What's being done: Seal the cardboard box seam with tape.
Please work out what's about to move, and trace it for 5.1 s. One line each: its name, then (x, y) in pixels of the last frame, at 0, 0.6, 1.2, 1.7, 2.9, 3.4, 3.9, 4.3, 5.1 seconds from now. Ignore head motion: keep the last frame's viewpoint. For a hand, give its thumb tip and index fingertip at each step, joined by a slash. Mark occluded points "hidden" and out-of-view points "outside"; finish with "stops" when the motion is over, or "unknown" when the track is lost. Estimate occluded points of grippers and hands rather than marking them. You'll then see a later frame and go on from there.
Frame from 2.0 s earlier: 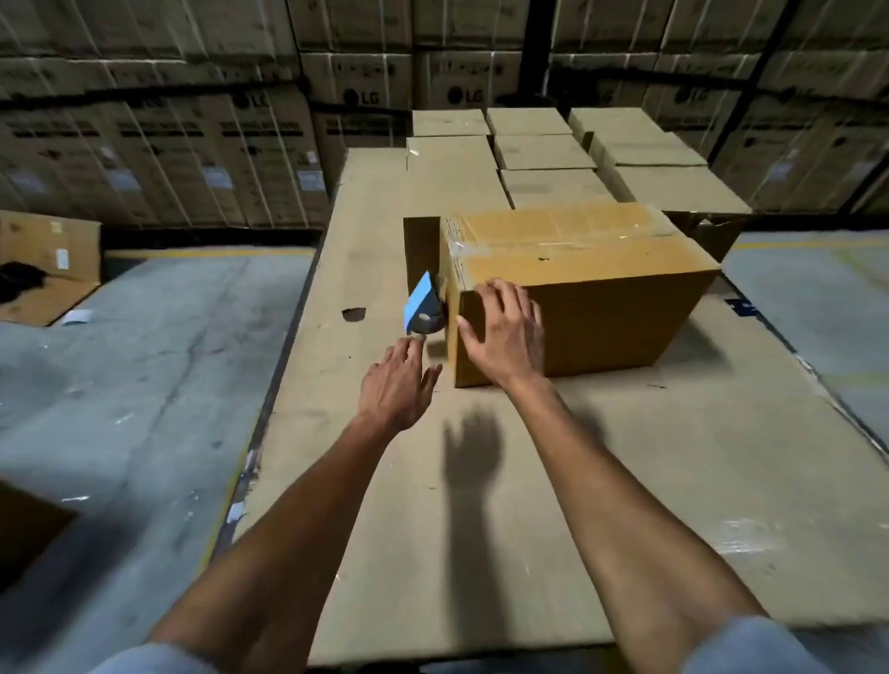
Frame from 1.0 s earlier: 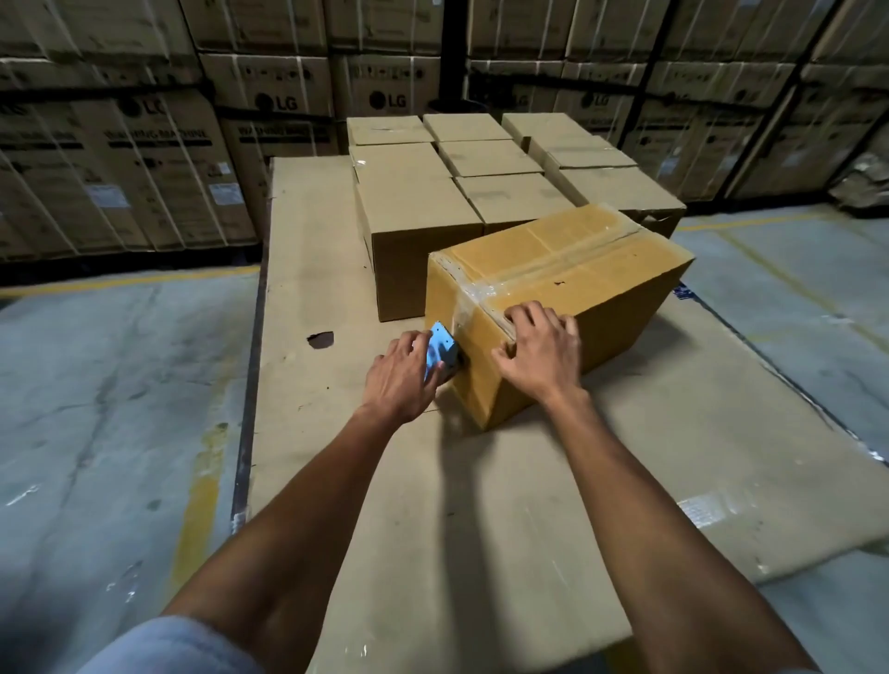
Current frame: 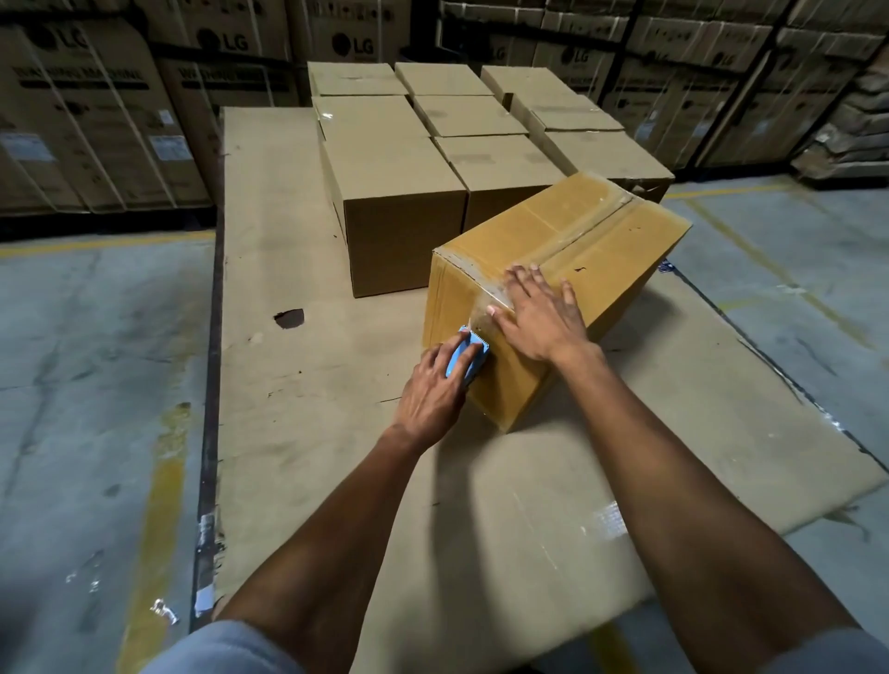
blue tape dispenser with tape roll: (465, 359) (469, 353) (462, 354) (460, 357) (463, 352) (464, 353) (463, 355) (454, 356) (437, 371)
left hand: (461, 401)/(472, 346) (464, 395)/(479, 339) (460, 398)/(479, 340) (454, 391)/(473, 344) (455, 379)/(474, 340) (455, 376)/(474, 337) (467, 370)/(476, 334) (454, 378)/(461, 341) (443, 375)/(439, 324)
right hand: (491, 303)/(510, 265) (486, 338)/(510, 267) (483, 343)/(510, 266) (482, 347)/(510, 270) (483, 346)/(506, 265) (484, 343)/(507, 265) (480, 346)/(508, 270) (474, 349)/(509, 261) (450, 353)/(432, 283)

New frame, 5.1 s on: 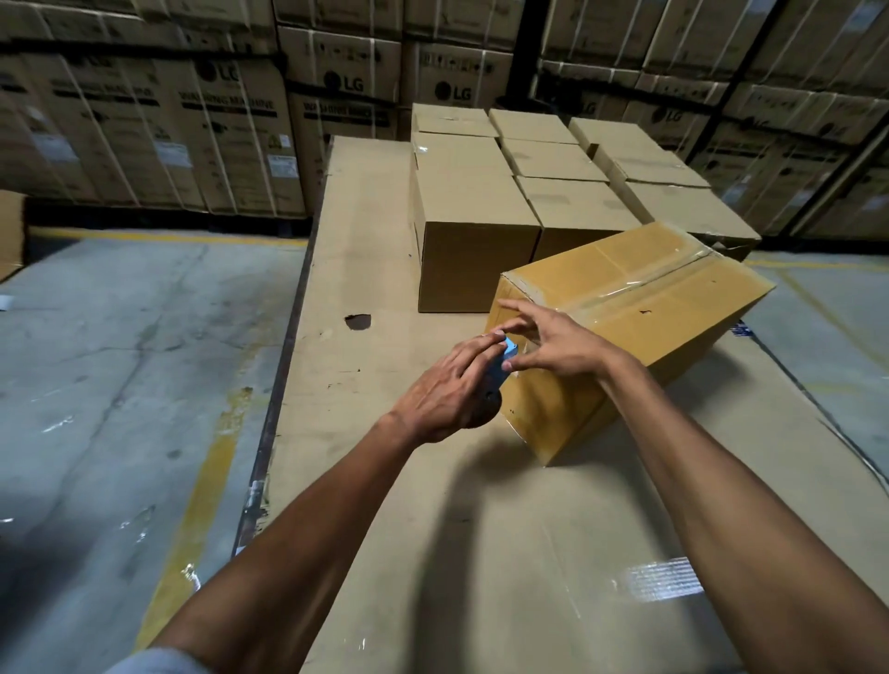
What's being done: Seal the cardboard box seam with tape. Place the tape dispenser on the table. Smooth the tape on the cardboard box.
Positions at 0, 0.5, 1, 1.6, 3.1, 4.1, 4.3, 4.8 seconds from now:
blue tape dispenser with tape roll: (490, 381) (448, 387) (444, 381) (420, 423) (390, 390) stops
left hand: (493, 391)/(498, 342) (445, 366)/(456, 347) (458, 391)/(448, 350) (419, 443)/(427, 409) (545, 323)/(549, 296) (546, 344)/(547, 301) (549, 323)/(545, 301) (543, 364)/(543, 304)
right hand: (504, 370)/(497, 303) (456, 359)/(458, 348) (457, 367)/(457, 376) (430, 409)/(437, 420) (558, 330)/(585, 308) (547, 329)/(583, 315) (561, 319)/(583, 317) (545, 363)/(582, 321)

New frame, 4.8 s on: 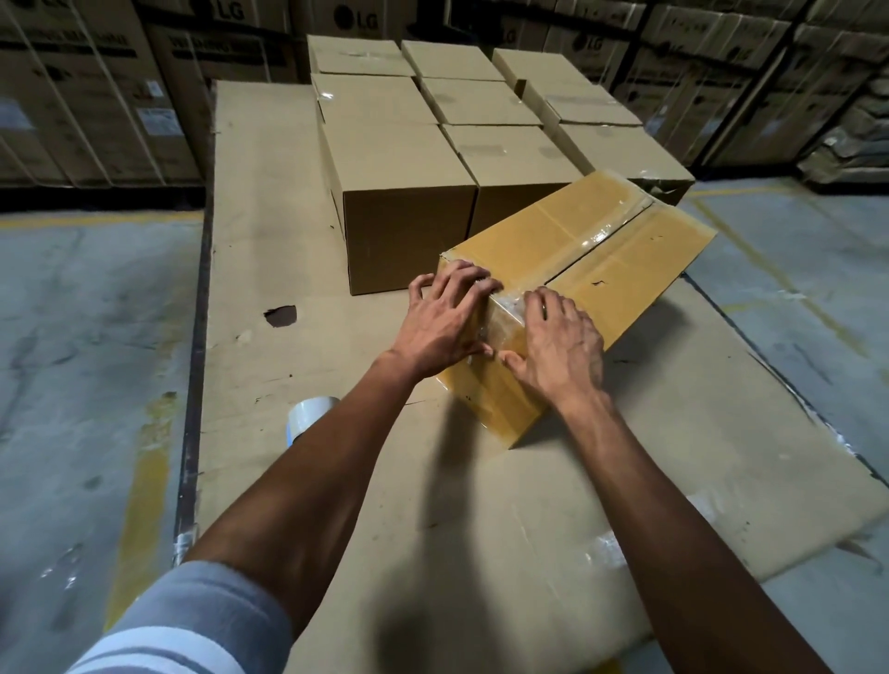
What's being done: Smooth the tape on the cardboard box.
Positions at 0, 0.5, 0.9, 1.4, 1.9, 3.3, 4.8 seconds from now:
left hand: (497, 350)/(491, 283) (497, 321)/(491, 282) (497, 308)/(507, 281) (497, 310)/(508, 284) (494, 306)/(508, 285) (498, 319)/(511, 292) (500, 315)/(509, 296)
right hand: (500, 352)/(536, 299) (502, 339)/(534, 298) (513, 315)/(539, 281) (504, 325)/(533, 285) (507, 310)/(532, 286) (508, 330)/(535, 296) (513, 316)/(530, 292)

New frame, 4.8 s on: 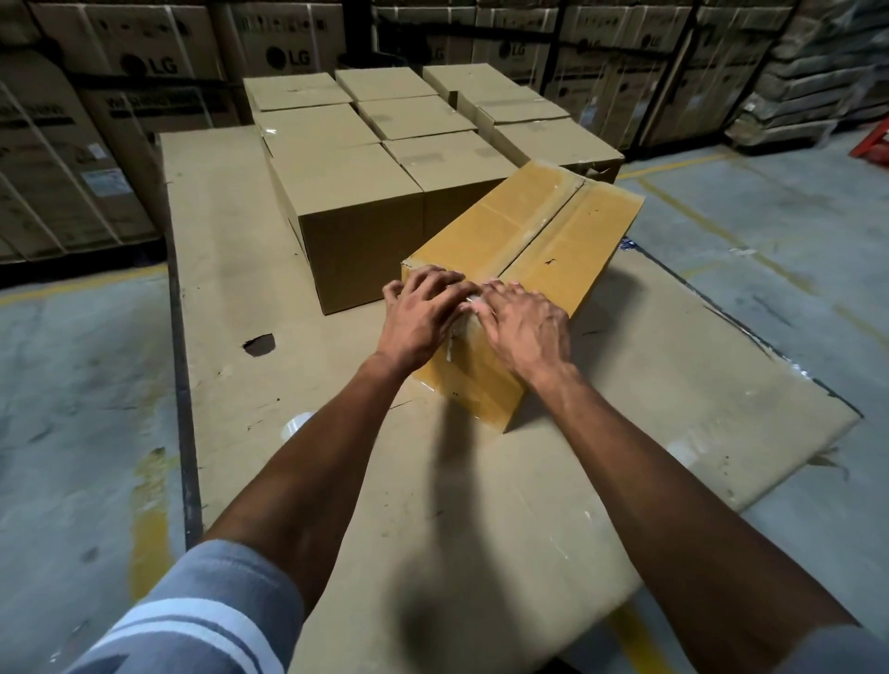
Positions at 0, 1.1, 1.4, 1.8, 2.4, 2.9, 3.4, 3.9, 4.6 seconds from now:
yellow-brown cardboard box: (520, 279) (520, 278) (519, 276) (520, 279) (519, 279) (520, 280) (530, 277) (509, 272) (489, 258)
left hand: (464, 302)/(470, 285) (472, 322)/(473, 284) (467, 330)/(461, 293) (473, 324)/(471, 282) (449, 335)/(466, 280) (441, 297)/(436, 255) (552, 319)/(541, 279) (483, 322)/(484, 270) (471, 303)/(466, 245)
right hand: (474, 300)/(487, 277) (480, 320)/(490, 281) (479, 337)/(484, 299) (476, 321)/(487, 274) (479, 339)/(490, 277) (467, 306)/(468, 252) (564, 294)/(558, 242) (560, 272)/(567, 228) (536, 271)/(547, 217)

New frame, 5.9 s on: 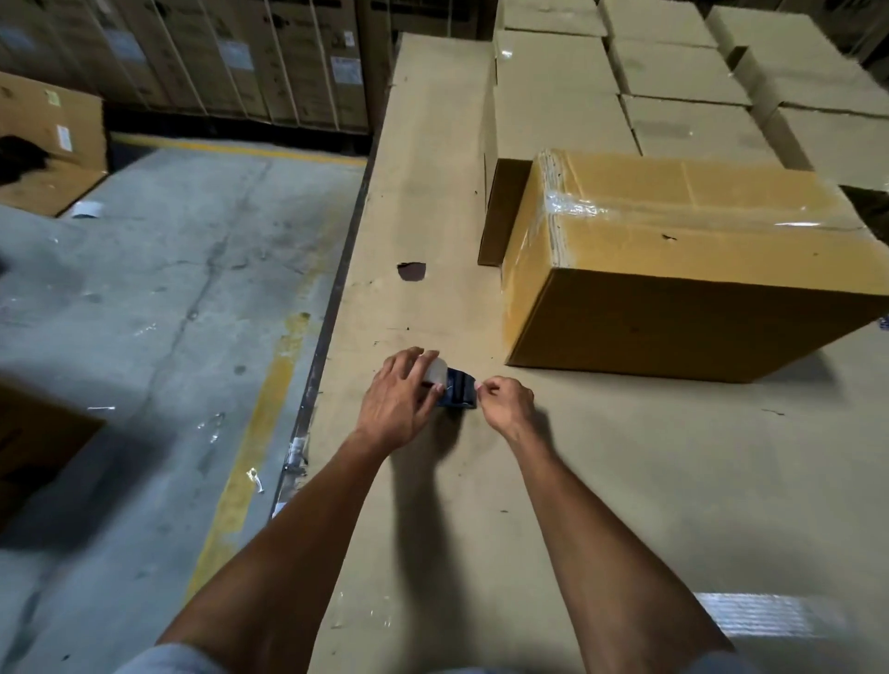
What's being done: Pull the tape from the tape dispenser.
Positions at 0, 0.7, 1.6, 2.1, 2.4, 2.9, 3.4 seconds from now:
left hand: (441, 382)/(430, 352) (446, 379)/(431, 355) (435, 373)/(424, 339) (443, 372)/(426, 336) (435, 363)/(411, 331) (442, 372)/(433, 340) (439, 364)/(423, 327)

